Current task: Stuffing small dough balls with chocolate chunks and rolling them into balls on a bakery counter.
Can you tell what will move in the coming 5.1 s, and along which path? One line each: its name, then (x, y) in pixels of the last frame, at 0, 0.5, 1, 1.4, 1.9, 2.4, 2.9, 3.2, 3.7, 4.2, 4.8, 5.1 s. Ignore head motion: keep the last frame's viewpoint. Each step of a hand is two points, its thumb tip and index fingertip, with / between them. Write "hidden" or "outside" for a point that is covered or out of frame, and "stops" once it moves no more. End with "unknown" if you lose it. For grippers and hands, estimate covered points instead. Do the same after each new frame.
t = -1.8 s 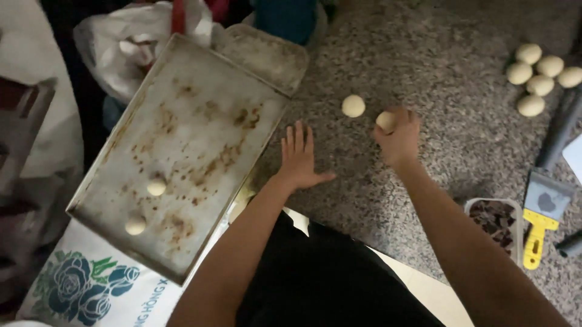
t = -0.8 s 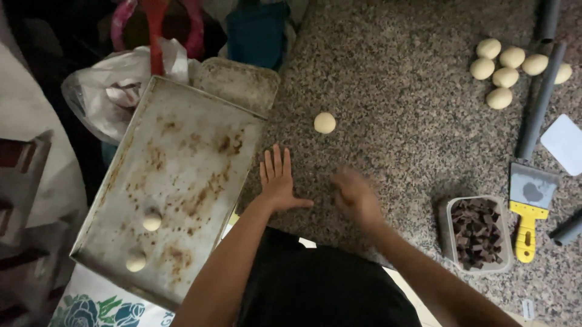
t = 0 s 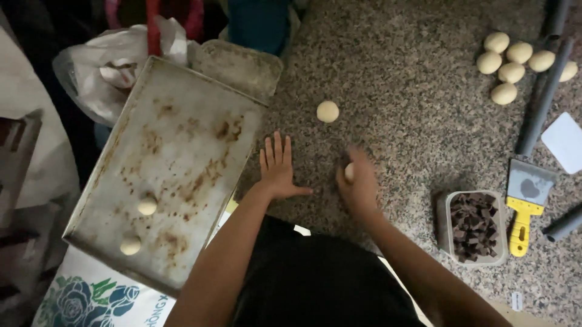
small dough ball: (351, 172) (343, 184) (348, 190) (348, 190) (247, 157) (164, 161) (172, 159) stops
small dough ball: (327, 112) (327, 112) (327, 112) (327, 112) (327, 112) (327, 112) (327, 112) (327, 112) (327, 112) (329, 155) (334, 118) (341, 151)
left hand: (315, 194)/(287, 138) (319, 187)/(288, 138) (325, 202)/(327, 197) (358, 205)/(342, 172) (252, 166)/(239, 154) (173, 160)/(158, 156) (179, 157)/(165, 157) (181, 160)/(161, 157) (247, 180)/(229, 163) (298, 179)/(263, 148) stops
right hand: (346, 174)/(355, 153) (336, 188)/(348, 156) (373, 209)/(377, 183) (370, 207)/(374, 182) (367, 208)/(373, 183) (333, 207)/(351, 179) (316, 199)/(354, 176) (320, 200)/(356, 176) (321, 164)/(348, 143) (317, 155)/(317, 140) (313, 138)/(314, 114) (324, 153)/(324, 135)

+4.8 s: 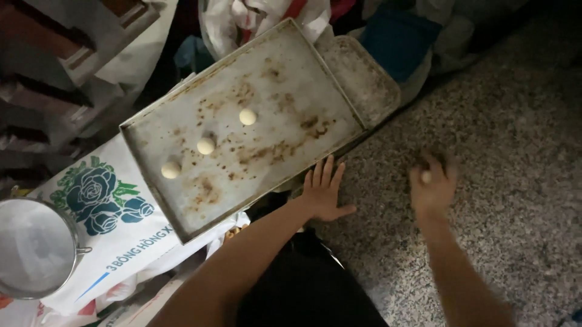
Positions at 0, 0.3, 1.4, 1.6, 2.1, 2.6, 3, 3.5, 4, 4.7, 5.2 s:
small dough ball: (426, 176) (414, 210) (388, 187) (384, 195) (384, 195) (383, 195) (294, 101) (293, 86) (303, 78) (300, 81) (298, 79)
left hand: (356, 207)/(343, 161) (356, 209)/(344, 162) (354, 209)/(342, 160) (353, 210)/(339, 161) (382, 217)/(365, 177) (394, 204)/(382, 181) (303, 111)/(295, 94) (291, 88)/(305, 77) (296, 82)/(319, 65) (293, 84)/(308, 77) (259, 124)/(253, 107)
right hand: (397, 183)/(412, 162) (400, 203)/(409, 187) (374, 180)/(414, 162) (382, 217)/(419, 194) (444, 143)/(469, 144) (445, 145)/(467, 146) (449, 143)/(471, 145) (448, 143)/(470, 143) (450, 142)/(473, 141) stops

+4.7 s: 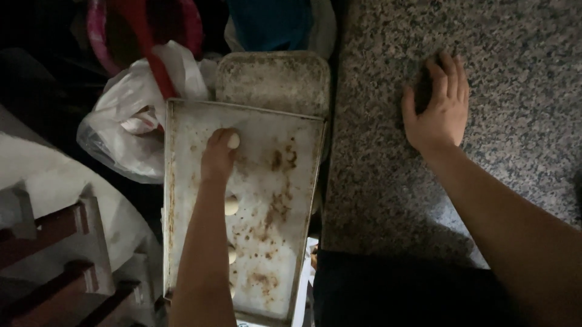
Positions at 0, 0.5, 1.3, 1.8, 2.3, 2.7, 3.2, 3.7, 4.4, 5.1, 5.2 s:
small dough ball: outside outside outside outside outside outside outside outside (491, 190) stops
left hand: (230, 151)/(234, 131) (243, 203)/(224, 195) (238, 202)/(210, 196) (241, 252)/(219, 245) (240, 246)/(225, 241) (250, 231)/(223, 227) (415, 150)/(404, 135) (416, 149)/(404, 129) (420, 148)/(404, 130) (450, 125)/(430, 109) (448, 125)/(430, 111)
right hand: (407, 87)/(428, 60) (406, 88)/(427, 60) (408, 88)/(429, 60) (407, 88)/(426, 62) (411, 86)/(431, 63) (413, 89)/(432, 64) (416, 94)/(436, 66) outside (473, 224)/(501, 184) outside outside

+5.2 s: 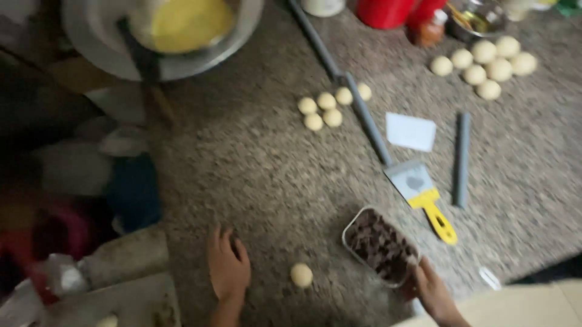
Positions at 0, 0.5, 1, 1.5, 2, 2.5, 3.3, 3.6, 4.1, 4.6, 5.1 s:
plastic tub of chocolate chunks: (380, 246) (252, 112) (241, 82) stops
left hand: (238, 237)/(231, 231) (247, 243)/(239, 236) (239, 235)/(232, 233) (239, 234)/(231, 233) (245, 238)/(245, 230) (251, 247)/(254, 237) (257, 239)/(252, 234) (256, 240)/(253, 237) (255, 240)/(252, 236) (252, 239)/(250, 234) (288, 268)/(284, 253)
right hand: (410, 262)/(403, 270) (262, 132)/(270, 136) (350, 248)/(342, 228) (352, 245)/(345, 225) (352, 242)/(345, 224) (353, 244)/(346, 227) (356, 236)/(345, 225) (365, 238)/(355, 229) (358, 243)/(346, 224) (354, 244)/(346, 226) (416, 223)/(432, 203)

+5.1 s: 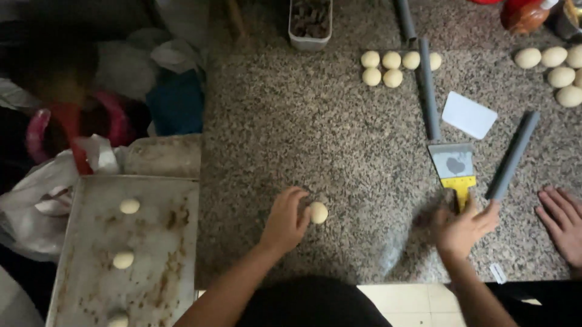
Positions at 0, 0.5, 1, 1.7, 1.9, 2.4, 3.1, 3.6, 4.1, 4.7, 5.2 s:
metal scraper with yellow handle: (457, 179) (438, 187) (359, 215) (364, 200) (359, 199) (356, 198) (352, 202) (358, 196) (360, 190) (356, 194) (345, 217)
left hand: (308, 208)/(307, 195) (318, 230)/(328, 209) (315, 231)/(320, 216) (315, 231)/(322, 215) (316, 230)/(323, 216) (315, 230)/(322, 216) (318, 229)/(324, 214) (314, 227)/(320, 214) (315, 227)/(324, 210) (312, 229)/(323, 213) (310, 230)/(316, 213)
right hand: (442, 209)/(467, 195) (447, 229)/(455, 214) (369, 213)/(375, 208) (355, 200)/(357, 181) (353, 199)/(351, 180) (353, 202)/(345, 182) (349, 203)/(343, 180) (353, 202)/(346, 179) (348, 194)/(346, 186) (346, 200)/(344, 179) (329, 220)/(336, 216)

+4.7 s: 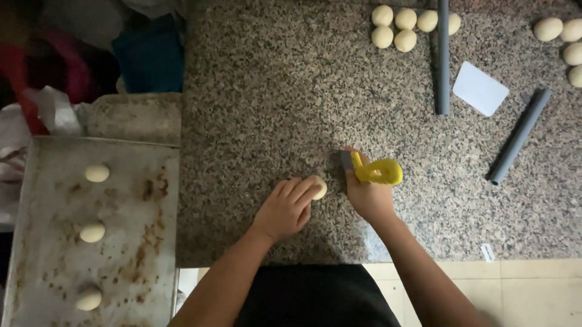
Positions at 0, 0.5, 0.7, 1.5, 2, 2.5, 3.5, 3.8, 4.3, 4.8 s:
metal scraper with yellow handle: (359, 168) (344, 192) (338, 189) (336, 186) (364, 192) (330, 181) (393, 202) (426, 192) (427, 177) (425, 183)
left hand: (308, 204)/(321, 187) (306, 205)/(314, 187) (307, 204)/(312, 189) (309, 208)/(309, 178) (321, 205)/(304, 159) (319, 203)/(300, 157) (323, 211)/(303, 161) (303, 196)/(306, 168) (320, 207)/(305, 191) (312, 207)/(306, 200)
right hand: (348, 174)/(346, 151) (328, 195)/(335, 190) (321, 194)/(331, 189) (323, 190)/(335, 184) (338, 200)/(329, 192) (327, 184)/(309, 186) (379, 192)/(369, 185) (420, 194)/(414, 173) (423, 191)/(414, 161) (413, 192)/(400, 177)

